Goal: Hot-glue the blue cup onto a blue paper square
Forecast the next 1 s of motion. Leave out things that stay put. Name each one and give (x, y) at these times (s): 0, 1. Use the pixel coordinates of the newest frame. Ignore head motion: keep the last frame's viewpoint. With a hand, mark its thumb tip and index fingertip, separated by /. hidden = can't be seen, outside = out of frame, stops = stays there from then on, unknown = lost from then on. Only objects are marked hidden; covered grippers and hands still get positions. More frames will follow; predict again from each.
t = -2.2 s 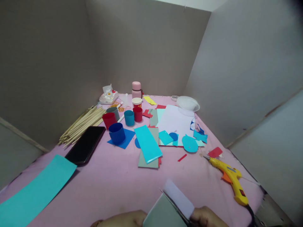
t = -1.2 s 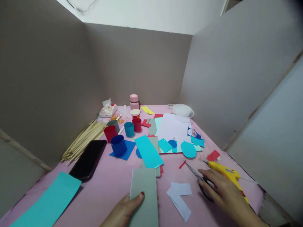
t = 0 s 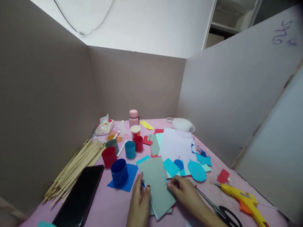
turquoise paper rectangle: (143, 161) (142, 169)
grey paper rectangle: (163, 212) (162, 159)
left hand: (150, 184)/(143, 173) (148, 179)/(132, 171)
right hand: (168, 183)/(171, 189) (165, 192)/(164, 188)

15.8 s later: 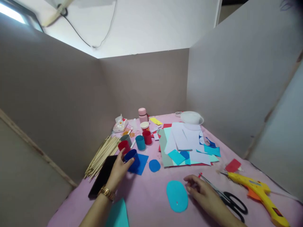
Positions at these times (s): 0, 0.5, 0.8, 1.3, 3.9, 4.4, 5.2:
blue paper cup: (132, 160) (145, 171) hidden hidden (157, 212) (157, 210) (155, 205)
blue paper square: (139, 165) (155, 179) hidden hidden (166, 210) (167, 208) (165, 213)
yellow hot glue gun: (255, 187) (255, 187) (255, 187) (256, 185) hidden outside outside
left hand: (134, 155)/(126, 147) (144, 165)/(134, 153) unknown
right hand: (187, 188)/(183, 183) (231, 185)/(227, 181) (277, 192)/(269, 187) (264, 197)/(267, 191) unknown

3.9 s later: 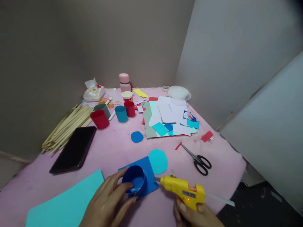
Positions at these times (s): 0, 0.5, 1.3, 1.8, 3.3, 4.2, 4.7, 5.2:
blue paper cup: (134, 181) (134, 179) (132, 175) stops
yellow hot glue gun: hidden (187, 189) (181, 189) (171, 195) (169, 181) (166, 179) (163, 176) (170, 184)
left hand: (133, 200)/(134, 187) (135, 198)/(134, 187) (127, 185)/(128, 185) (126, 184)/(127, 185) (126, 184)/(127, 184) (125, 187)/(126, 185) (124, 186)/(124, 183) (126, 188)/(126, 186)

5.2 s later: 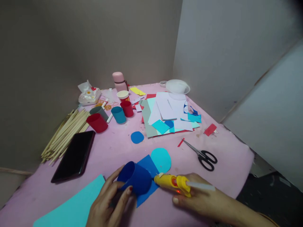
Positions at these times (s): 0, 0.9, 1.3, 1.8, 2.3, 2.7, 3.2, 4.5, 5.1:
blue paper cup: (135, 178) (141, 183) (138, 184) (138, 193) (136, 195) (137, 192) stops
blue paper square: (147, 178) (149, 176) (149, 178) (146, 184) (143, 187) (144, 185) stops
yellow hot glue gun: (175, 183) (191, 171) (198, 166) (200, 162) (182, 173) stops
left hand: (130, 191)/(130, 189) (145, 197)/(139, 178) (141, 199)/(112, 171) (133, 207)/(129, 168) (140, 202)/(138, 179) (140, 198)/(147, 179) (143, 204)/(148, 178) (146, 206)/(148, 177) (147, 209)/(142, 178)
right hand: (174, 202)/(166, 194) (183, 182)/(189, 194) (190, 173)/(193, 189) (191, 169)/(191, 182) (175, 180)/(167, 179) (174, 183)/(165, 180) (173, 183)/(165, 183) stops

